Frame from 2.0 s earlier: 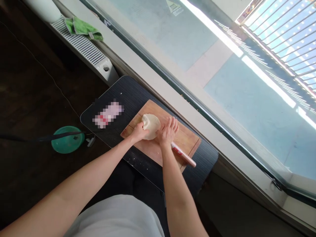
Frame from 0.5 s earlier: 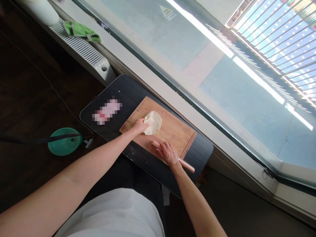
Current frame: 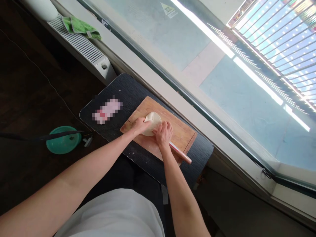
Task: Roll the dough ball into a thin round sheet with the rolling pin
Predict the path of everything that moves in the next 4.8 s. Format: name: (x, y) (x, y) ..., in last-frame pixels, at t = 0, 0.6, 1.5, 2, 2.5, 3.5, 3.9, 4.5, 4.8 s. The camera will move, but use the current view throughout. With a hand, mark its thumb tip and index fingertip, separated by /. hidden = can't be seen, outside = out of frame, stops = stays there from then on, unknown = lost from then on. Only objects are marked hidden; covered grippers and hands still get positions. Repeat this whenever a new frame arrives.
wooden rolling pin: (172, 146) (174, 144) (170, 147) (176, 139) (175, 139) (176, 143) (174, 144) (177, 138) (179, 135)
left hand: (150, 123)/(149, 124) (148, 126)/(147, 126) (146, 129)/(146, 126) (145, 128)/(145, 127) unknown
right hand: (159, 128)/(162, 124) (160, 123)/(166, 118) (159, 122)/(164, 117) (162, 119)/(168, 115) (167, 120)/(169, 115) (160, 126)/(163, 120) (160, 124)/(165, 118) (165, 120)/(169, 114) (165, 120)/(170, 113)

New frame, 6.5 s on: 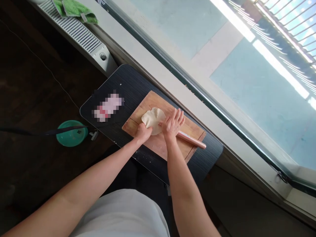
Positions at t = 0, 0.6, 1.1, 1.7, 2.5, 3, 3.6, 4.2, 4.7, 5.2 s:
pale dough sheet: (154, 120) (161, 124) (156, 125) (155, 123) stops
wooden rolling pin: (182, 135) (188, 143) (180, 141) (183, 138) (180, 142) (183, 137) (179, 142) (184, 134) (181, 138) (186, 137)
left hand: (151, 129)/(149, 127) (157, 125)/(157, 126) (152, 121)/(151, 122) (151, 123)/(150, 122) stops
right hand: (169, 116)/(174, 109) (184, 142)/(182, 134) (174, 140)/(172, 131) (168, 118)/(173, 111) (167, 118)/(172, 111) (168, 118)/(174, 110) (167, 119)/(172, 111) (172, 116)/(178, 107) (170, 117)/(174, 109) (179, 134)/(178, 127)

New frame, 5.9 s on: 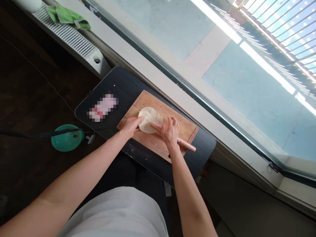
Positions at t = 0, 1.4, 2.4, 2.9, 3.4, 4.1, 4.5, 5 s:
pale dough sheet: (150, 120) (149, 119) (149, 120) (153, 120) (157, 119) (151, 120) stops
wooden rolling pin: (173, 137) (175, 136) (174, 136) (178, 128) (185, 136) (174, 137) stops
left hand: (145, 119)/(145, 120) (143, 128)/(144, 120) (143, 128)/(144, 119) unknown
right hand: (163, 124)/(166, 117) (162, 117)/(166, 109) (161, 118)/(165, 109) (168, 111)/(172, 103) (181, 135)/(180, 127) (158, 120)/(161, 112) (161, 114)/(164, 106) (162, 115)/(166, 107)

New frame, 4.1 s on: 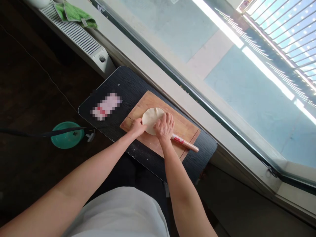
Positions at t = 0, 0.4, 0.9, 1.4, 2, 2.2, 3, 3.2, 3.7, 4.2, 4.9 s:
wooden rolling pin: (176, 139) (177, 137) (177, 137) (180, 131) (178, 134) (178, 134) (178, 132) (180, 133) (177, 134) (174, 137) (174, 137)
left hand: (145, 127)/(145, 125) (145, 127)/(145, 126) (145, 128)/(144, 127) (145, 128)/(144, 127) (145, 128)/(144, 127) (145, 128)/(144, 129) (148, 123)/(146, 126) (153, 119)/(152, 120) (148, 119)/(148, 118) (147, 125)/(145, 124) (146, 125)/(145, 124)
right hand: (160, 121)/(163, 114) (164, 116)/(167, 107) (164, 116)/(169, 109) (169, 115)/(174, 108) (167, 116)/(171, 109) (170, 114)/(173, 107) (174, 118)/(173, 113) (172, 130)/(170, 124) (173, 132)/(170, 126) (158, 116)/(161, 108) (159, 117)/(161, 109)

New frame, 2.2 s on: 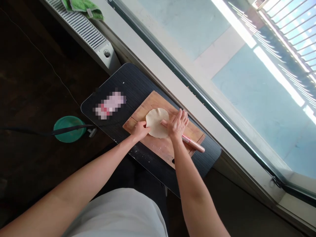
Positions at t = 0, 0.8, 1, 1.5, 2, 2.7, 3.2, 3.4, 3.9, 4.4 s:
wooden rolling pin: (183, 137) (183, 135) (185, 136) (182, 137) (179, 140) (179, 140) (183, 131) (180, 136) (185, 129) (185, 129)
left hand: (149, 128)/(148, 129) (153, 123)/(151, 127) (158, 120)/(156, 120) (153, 119)/(153, 119) (151, 125)/(149, 125) stops
right hand: (176, 116)/(180, 108) (180, 120)/(180, 115) (177, 132)/(175, 126) (178, 135)/(175, 129) (163, 116)/(167, 108) (164, 117)/(167, 110) (166, 114)/(171, 106) (167, 115)/(172, 106) (170, 113)/(174, 105) (175, 111)/(179, 104)

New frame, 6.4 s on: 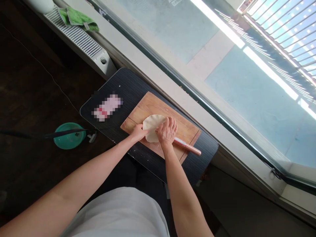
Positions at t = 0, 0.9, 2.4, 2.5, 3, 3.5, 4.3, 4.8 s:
pale dough sheet: (154, 127) (155, 126) (155, 125) (154, 127) (154, 126) (155, 125) (153, 122) (157, 117)
wooden rolling pin: (179, 142) (182, 136) (184, 132) (181, 135) (180, 138) (184, 130) (180, 135) (182, 132)
left hand: (149, 132)/(149, 130) (146, 131)/(146, 131) (148, 131)/(146, 130) (147, 131)/(146, 131) (148, 131)/(146, 130) (147, 131)/(146, 131) (148, 128)/(148, 122) (149, 115)/(148, 118)
right hand: (165, 125)/(167, 117) (169, 118)/(174, 111) (174, 116)/(179, 108) (174, 117)/(178, 109) (170, 118)/(173, 111) (173, 116)/(178, 108) (170, 117)/(174, 109) (171, 115)/(174, 108)

